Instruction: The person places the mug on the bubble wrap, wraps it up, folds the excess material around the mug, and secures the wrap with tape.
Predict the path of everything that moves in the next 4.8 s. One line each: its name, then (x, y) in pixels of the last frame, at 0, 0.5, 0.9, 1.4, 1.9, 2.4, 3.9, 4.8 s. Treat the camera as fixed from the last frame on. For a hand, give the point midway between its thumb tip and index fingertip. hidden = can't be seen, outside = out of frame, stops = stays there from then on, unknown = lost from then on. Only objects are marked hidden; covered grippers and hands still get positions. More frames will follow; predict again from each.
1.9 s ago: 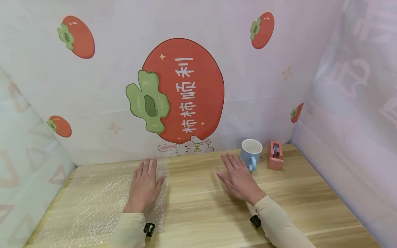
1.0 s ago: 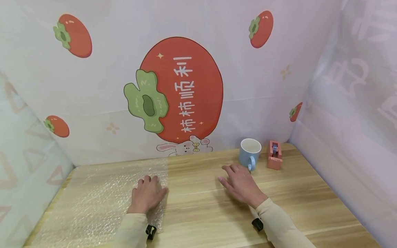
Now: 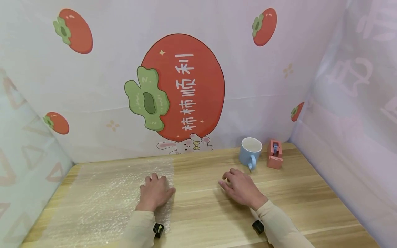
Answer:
clear bubble wrap sheet: (117, 198) (127, 197) (137, 197) (146, 198) (153, 198) stops
left hand: (166, 186) (173, 188) (180, 188) (188, 187) (193, 189) (194, 186) (172, 181) (165, 182)
right hand: (218, 183) (219, 185) (220, 186) (221, 188) (221, 188) (218, 188) (201, 196) (197, 194)

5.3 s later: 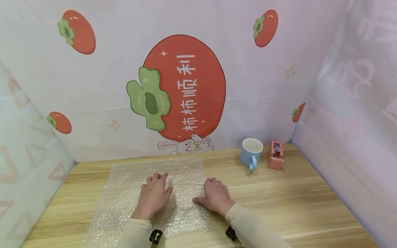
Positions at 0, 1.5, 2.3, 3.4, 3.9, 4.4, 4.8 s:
clear bubble wrap sheet: (154, 198) (161, 198) (175, 197) (194, 195) (198, 194) stops
left hand: (166, 182) (166, 181) (166, 182) (160, 183) (153, 185) (147, 186) (153, 186)
right hand: (197, 198) (201, 198) (217, 195) (233, 193) (237, 192) stops

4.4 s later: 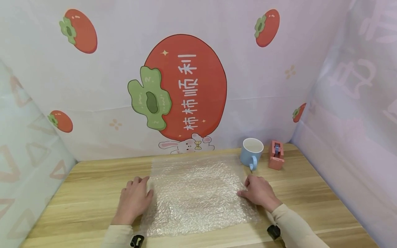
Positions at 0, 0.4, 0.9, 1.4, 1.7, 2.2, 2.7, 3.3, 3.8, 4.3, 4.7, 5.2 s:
left hand: (147, 185) (153, 185) (164, 186) (166, 192) stops
right hand: (240, 191) (240, 192) (241, 190) (246, 182) (250, 179) (253, 174) (255, 170) (253, 166) (251, 165) (249, 165) (247, 166) (246, 166)

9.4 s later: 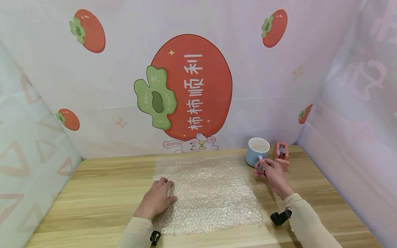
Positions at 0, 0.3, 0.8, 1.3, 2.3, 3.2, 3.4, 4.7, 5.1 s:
light blue mug: (257, 152) (257, 151) (256, 151) (253, 152) (245, 154) (234, 157) (233, 158) (224, 161) (220, 163)
right hand: (257, 162) (257, 163) (256, 163) (254, 163) (246, 167) (237, 172) (236, 172) (227, 176) (225, 178)

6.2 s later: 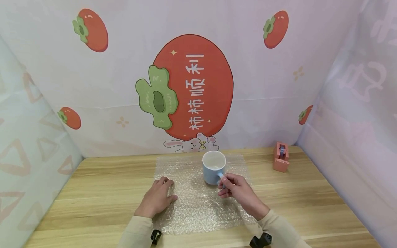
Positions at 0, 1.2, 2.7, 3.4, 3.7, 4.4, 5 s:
light blue mug: (214, 167) (204, 172) (200, 176) stops
right hand: (217, 182) (207, 187) (204, 190) (203, 191) (204, 192) (201, 193) (198, 194)

